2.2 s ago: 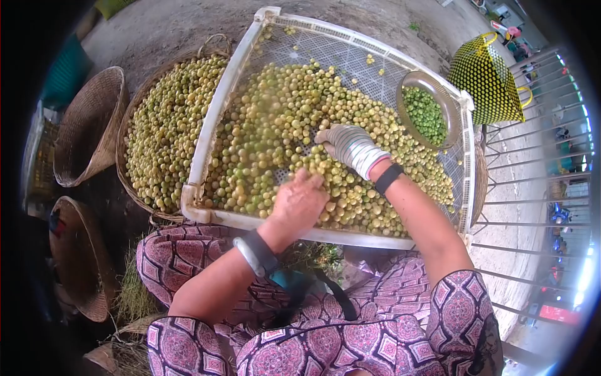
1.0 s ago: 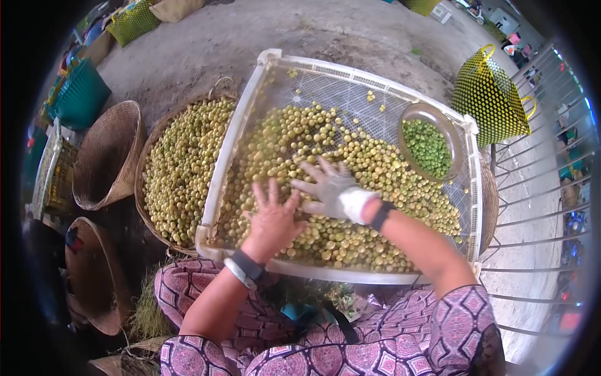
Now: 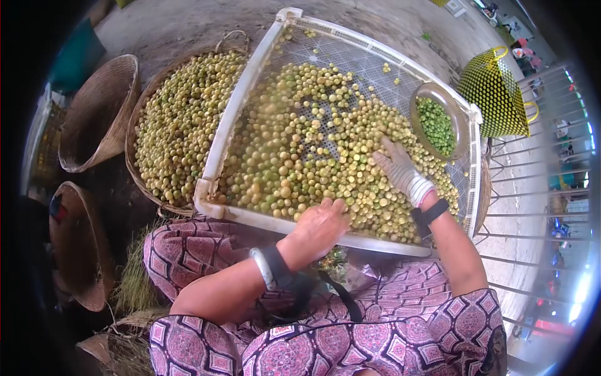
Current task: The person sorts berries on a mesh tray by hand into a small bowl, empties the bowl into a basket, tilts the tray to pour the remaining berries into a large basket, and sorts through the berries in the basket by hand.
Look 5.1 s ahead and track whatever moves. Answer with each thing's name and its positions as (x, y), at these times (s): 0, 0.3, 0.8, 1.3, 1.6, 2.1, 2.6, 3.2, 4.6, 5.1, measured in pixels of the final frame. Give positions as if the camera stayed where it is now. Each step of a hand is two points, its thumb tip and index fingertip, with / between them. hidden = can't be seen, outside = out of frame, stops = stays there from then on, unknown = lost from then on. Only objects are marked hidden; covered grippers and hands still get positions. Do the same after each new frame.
left hand: (335, 230)/(342, 221) (330, 225)/(336, 218) (300, 196)/(304, 195) (273, 147)/(269, 147) (281, 155)/(289, 154) (283, 153)/(279, 157) (298, 179)/(298, 177) (298, 175)/(295, 172) (296, 202)/(291, 199) (383, 205)/(387, 201)
right hand: (374, 158)/(384, 137) (308, 155)/(303, 147) (302, 136)/(304, 134) (329, 157)/(331, 157) (332, 247)/(325, 245) (352, 249)/(343, 242) (336, 189)/(329, 156) (328, 171)/(325, 164) (388, 164)/(387, 161) (371, 194)/(362, 189)

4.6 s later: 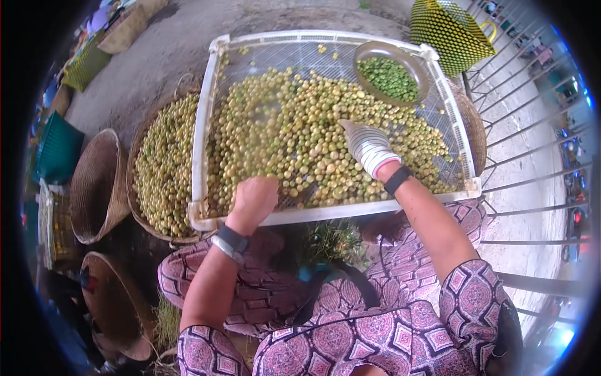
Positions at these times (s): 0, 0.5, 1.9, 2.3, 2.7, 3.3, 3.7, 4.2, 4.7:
small round brownish bowl: (391, 74) (391, 74) (433, 82) (494, 128) (471, 134) (484, 137) hidden hidden hidden
left hand: (274, 194)/(269, 193) (339, 164)/(342, 159) (338, 140)/(341, 130) (307, 162)/(310, 155) (319, 163)/(323, 161) (323, 177)/(327, 174) (359, 133)/(361, 129) (357, 107)/(357, 107) (368, 120)/(368, 123)
right hand: (344, 129)/(346, 128) (333, 160)/(324, 159) (451, 111)/(447, 104) (490, 155)/(494, 154) (486, 141)/(491, 135) (491, 150)/(492, 151) (521, 90)/(518, 88) (380, 107)/(378, 105) (402, 138)/(395, 137)

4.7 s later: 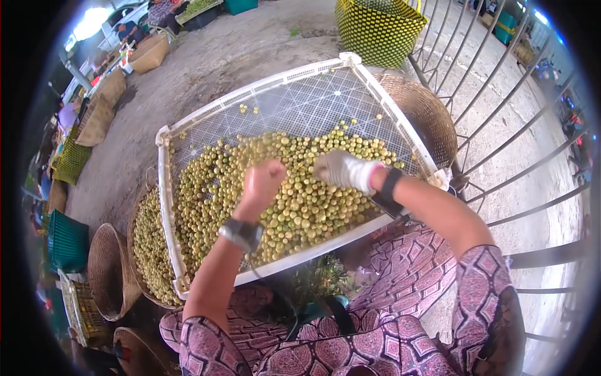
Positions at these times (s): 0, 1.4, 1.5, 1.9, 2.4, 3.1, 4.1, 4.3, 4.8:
white plastic mesh tray: (293, 169) (289, 160) (284, 175) (281, 171) (289, 160) (277, 152) (290, 162) (287, 155) (278, 152)
left hand: (281, 173)/(282, 175) (155, 275)/(153, 272) (171, 280)/(170, 274) (180, 269)/(184, 275) (193, 272)/(190, 270) (185, 266)/(185, 262) (190, 255)/(193, 257) (190, 254)/(191, 257) (200, 264)/(201, 267)
right hand: (322, 175)/(317, 176) (402, 138)/(408, 141) (402, 134)/(407, 140) (404, 128)/(403, 124) (415, 106)/(418, 103) (395, 88)/(388, 78) (422, 103)/(417, 104) (427, 110)/(422, 108) (434, 96)/(424, 96)

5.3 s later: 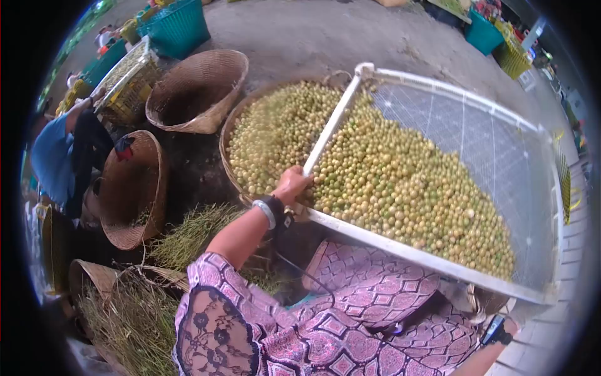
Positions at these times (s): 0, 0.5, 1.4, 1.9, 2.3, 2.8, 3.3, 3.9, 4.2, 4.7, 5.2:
white plastic mesh tray: (437, 174) (445, 173) (454, 172) (435, 167) (426, 153) (428, 157) stops
left hand: (313, 176)/(309, 177) (309, 176)/(303, 175) (310, 181)/(304, 190) (307, 184)/(304, 191) (285, 183)/(299, 166) (293, 139)/(296, 136) (294, 115)/(297, 116) (275, 124)/(285, 114) (265, 135)/(272, 124) (276, 159)/(275, 148) (293, 121)/(292, 123)
right hand: (555, 291)/(556, 277) (529, 278)/(526, 269) (534, 284)/(531, 275) (534, 273)/(529, 261) (528, 265)/(518, 255) stops

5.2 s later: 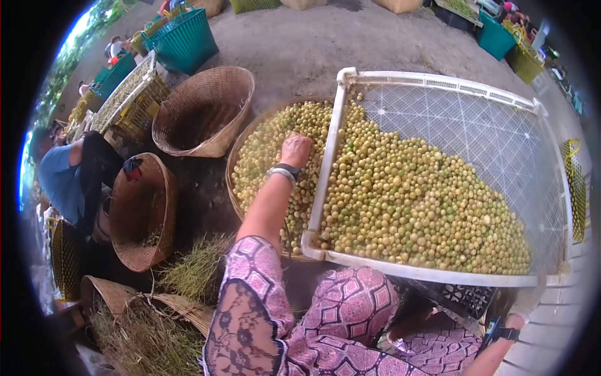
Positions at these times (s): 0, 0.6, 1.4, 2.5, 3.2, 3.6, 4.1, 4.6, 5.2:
white plastic mesh tray: (439, 175) (445, 187) (520, 207) (464, 179) (456, 178) (460, 178) (463, 177) (461, 177) (445, 173)
left hand: (304, 145)/(304, 147) (297, 156)/(294, 154) (587, 203)/(586, 187) (472, 212)/(476, 207) (360, 161)/(368, 159) (459, 204)/(467, 200) (500, 262)/(503, 261) (435, 242)/(441, 240) (369, 178)/(373, 176)
right hand: (542, 270)/(534, 263) (536, 270)/(534, 264) (545, 254)/(543, 255) (544, 254)/(539, 247) stops

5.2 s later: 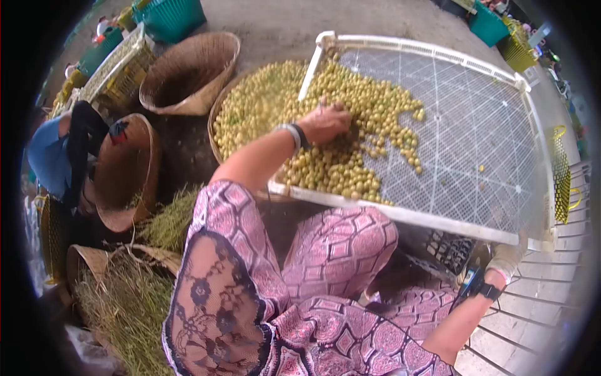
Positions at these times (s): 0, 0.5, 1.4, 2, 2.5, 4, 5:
white plastic mesh tray: (418, 132) (418, 136) (420, 131) (409, 149) (406, 138) (419, 134) (437, 137)
left hand: (338, 129)/(343, 128) (313, 119)/(323, 113) (318, 156)/(323, 154) (287, 177)/(280, 177) (283, 250)/(284, 250) (248, 138)/(250, 137) (410, 107)/(411, 99)
right hand: (516, 228)/(514, 224) (513, 227)/(517, 222) (524, 227)/(515, 221) (516, 231)/(519, 227) (516, 235)/(525, 230) (514, 229)/(516, 223) (525, 232)/(517, 223)

